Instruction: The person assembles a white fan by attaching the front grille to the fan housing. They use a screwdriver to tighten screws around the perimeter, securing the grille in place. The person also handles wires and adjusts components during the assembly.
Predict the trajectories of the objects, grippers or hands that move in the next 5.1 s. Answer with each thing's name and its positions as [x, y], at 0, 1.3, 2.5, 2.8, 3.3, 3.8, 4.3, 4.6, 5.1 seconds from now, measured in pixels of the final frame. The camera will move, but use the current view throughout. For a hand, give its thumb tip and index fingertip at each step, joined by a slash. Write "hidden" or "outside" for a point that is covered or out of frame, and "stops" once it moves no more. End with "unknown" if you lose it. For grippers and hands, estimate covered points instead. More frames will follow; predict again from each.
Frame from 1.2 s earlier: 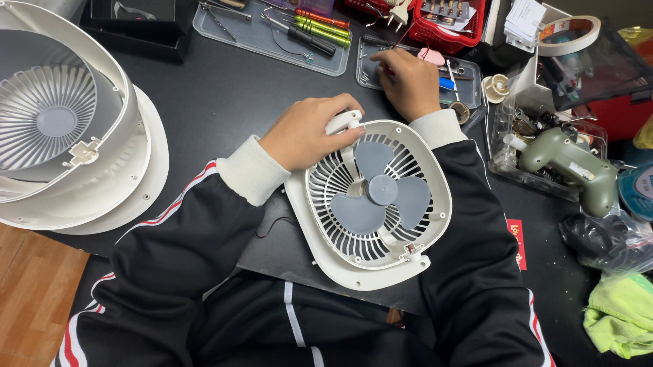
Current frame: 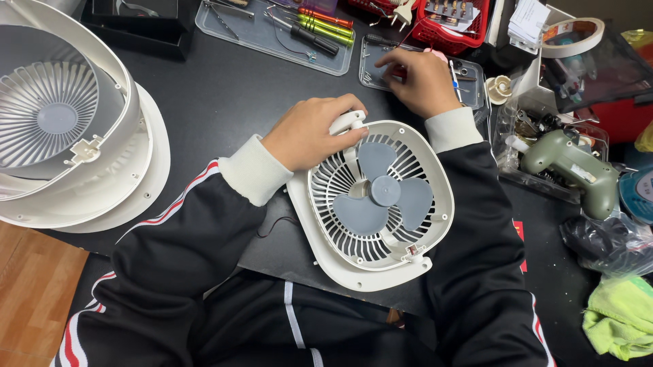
white fan housing with gray blades: [372, 204] [373, 204] [374, 164] [376, 159] [380, 163] stops
red-handled screwdriver: hidden hidden [459, 72] [524, 88] [483, 144] [452, 154] [434, 163] [429, 171] [424, 184]
left hand: [365, 130]/[359, 120] [366, 127]/[357, 125] [338, 119]/[362, 71] [356, 112]/[366, 66] [362, 120]/[375, 76] [368, 130]/[384, 89] [369, 131]/[381, 89] stops
right hand: [393, 78]/[380, 68] [400, 77]/[389, 68] [473, 85]/[424, 55] [520, 65]/[501, 67] [457, 158]/[548, 156] [426, 164]/[491, 172] [410, 180]/[452, 185] [404, 192]/[438, 191] [398, 206]/[426, 207]

